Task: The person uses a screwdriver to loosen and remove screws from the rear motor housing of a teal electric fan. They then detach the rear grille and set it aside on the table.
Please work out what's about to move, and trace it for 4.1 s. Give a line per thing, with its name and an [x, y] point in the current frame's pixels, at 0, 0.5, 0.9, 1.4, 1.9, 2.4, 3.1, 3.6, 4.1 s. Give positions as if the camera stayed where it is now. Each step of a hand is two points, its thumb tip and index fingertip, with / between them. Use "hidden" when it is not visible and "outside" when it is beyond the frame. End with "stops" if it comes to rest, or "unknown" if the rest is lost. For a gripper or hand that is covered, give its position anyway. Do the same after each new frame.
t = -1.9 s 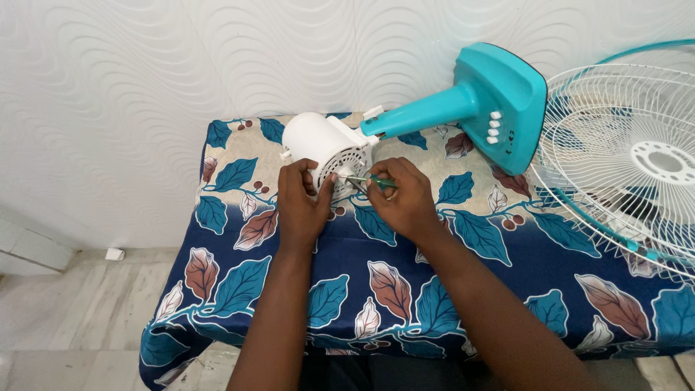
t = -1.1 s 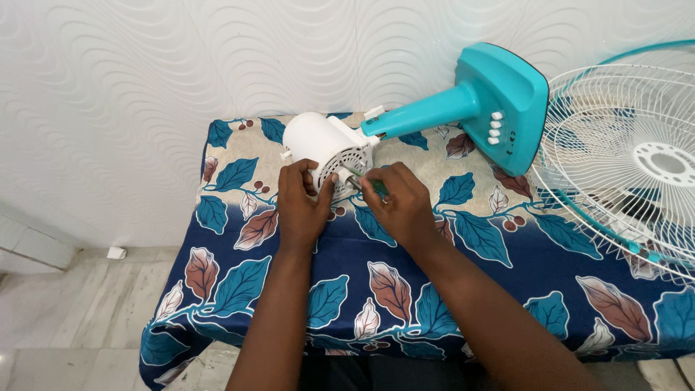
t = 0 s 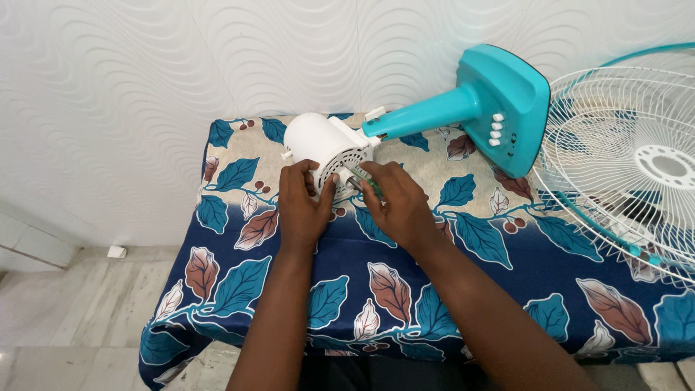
green-handled screwdriver: [368, 181] [364, 182] [364, 182] [366, 182] [362, 180] [365, 181] [385, 165] stops
left hand: [336, 178]/[314, 165] [337, 177]/[314, 165] [336, 178]/[314, 165] [336, 178]/[315, 165] [336, 179]/[315, 166] [337, 175]/[305, 163] [340, 180]/[300, 145] [339, 174]/[293, 139] [336, 177]/[298, 129]
right hand: [363, 185]/[364, 164] [358, 190]/[361, 170] [359, 192]/[362, 167] [358, 185]/[366, 154] [363, 182]/[365, 154] [362, 188]/[365, 158] [378, 169]/[381, 159] [380, 170]/[386, 156] [380, 167]/[390, 151]

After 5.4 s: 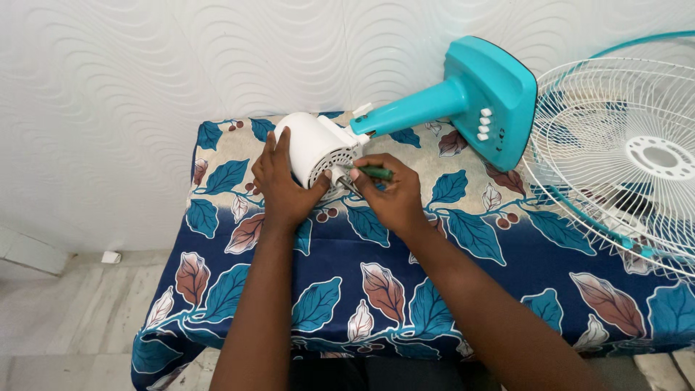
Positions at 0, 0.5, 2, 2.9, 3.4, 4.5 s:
green-handled screwdriver: [366, 169] [362, 180] [352, 175] [352, 180] stops
right hand: [353, 174]/[355, 164] [349, 180]/[353, 171] [347, 182]/[352, 169] [345, 186]/[346, 159] stops

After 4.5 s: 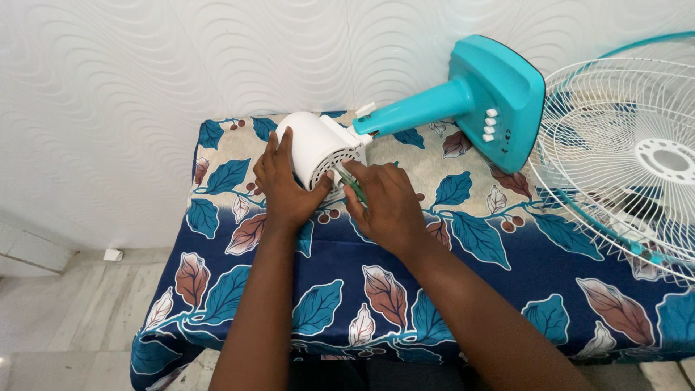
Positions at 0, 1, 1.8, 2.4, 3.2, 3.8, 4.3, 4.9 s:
right hand: [346, 189]/[348, 163] [348, 187]/[363, 187] [350, 191]/[354, 186] [347, 191]/[349, 170] [350, 187]/[351, 172] [349, 189]/[349, 174] [348, 190]/[348, 171] [355, 185]/[364, 172]

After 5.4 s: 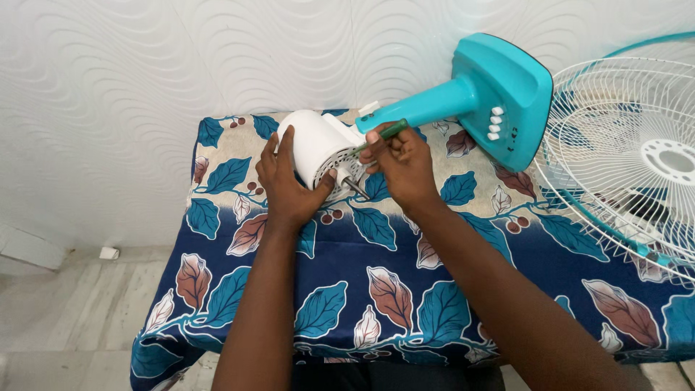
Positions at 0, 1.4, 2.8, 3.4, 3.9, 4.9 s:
green-handled screwdriver: [381, 136] [371, 179] [361, 187] [363, 187] [368, 182] [364, 188]
right hand: [371, 136]/[371, 136] [357, 178]/[367, 174] [346, 183]/[364, 181] [352, 191]/[360, 182] [354, 180]/[356, 172] [356, 186]/[361, 178]

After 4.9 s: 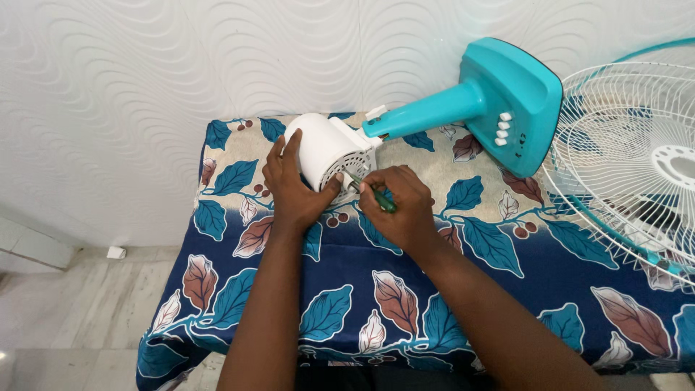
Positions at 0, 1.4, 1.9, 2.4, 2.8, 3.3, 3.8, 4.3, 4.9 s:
right hand: [362, 189]/[367, 182] [357, 186]/[376, 192] [355, 186]/[376, 192] [356, 187]/[376, 195] [354, 195]/[368, 193] [358, 197]/[367, 191] [350, 196]/[355, 191] [358, 199]/[360, 192] [358, 193]/[371, 193]

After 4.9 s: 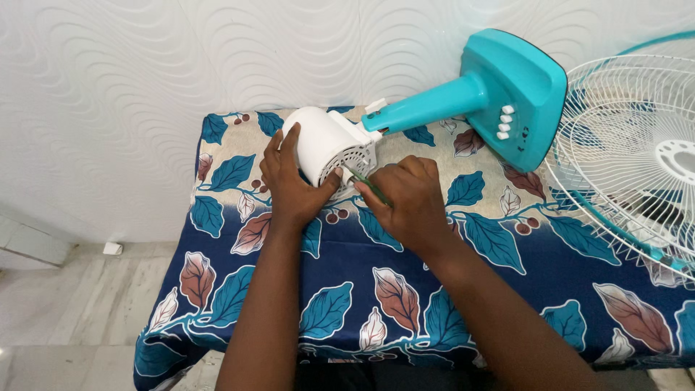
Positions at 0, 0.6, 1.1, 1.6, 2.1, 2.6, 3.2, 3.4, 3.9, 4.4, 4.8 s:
green-handled screwdriver: [367, 185] [367, 185] [370, 187] [369, 188] [366, 189] [367, 186] [369, 185] [381, 172] [380, 138] [371, 139] [337, 131]
right hand: [357, 189]/[372, 189] [359, 188]/[371, 184] [357, 184]/[374, 190] [356, 188]/[359, 184] [357, 194]/[360, 183] [357, 189]/[370, 187] [356, 187]/[363, 184] [365, 177]/[367, 168] [364, 138]/[365, 138] [352, 144]/[356, 141] [328, 147]/[346, 143]

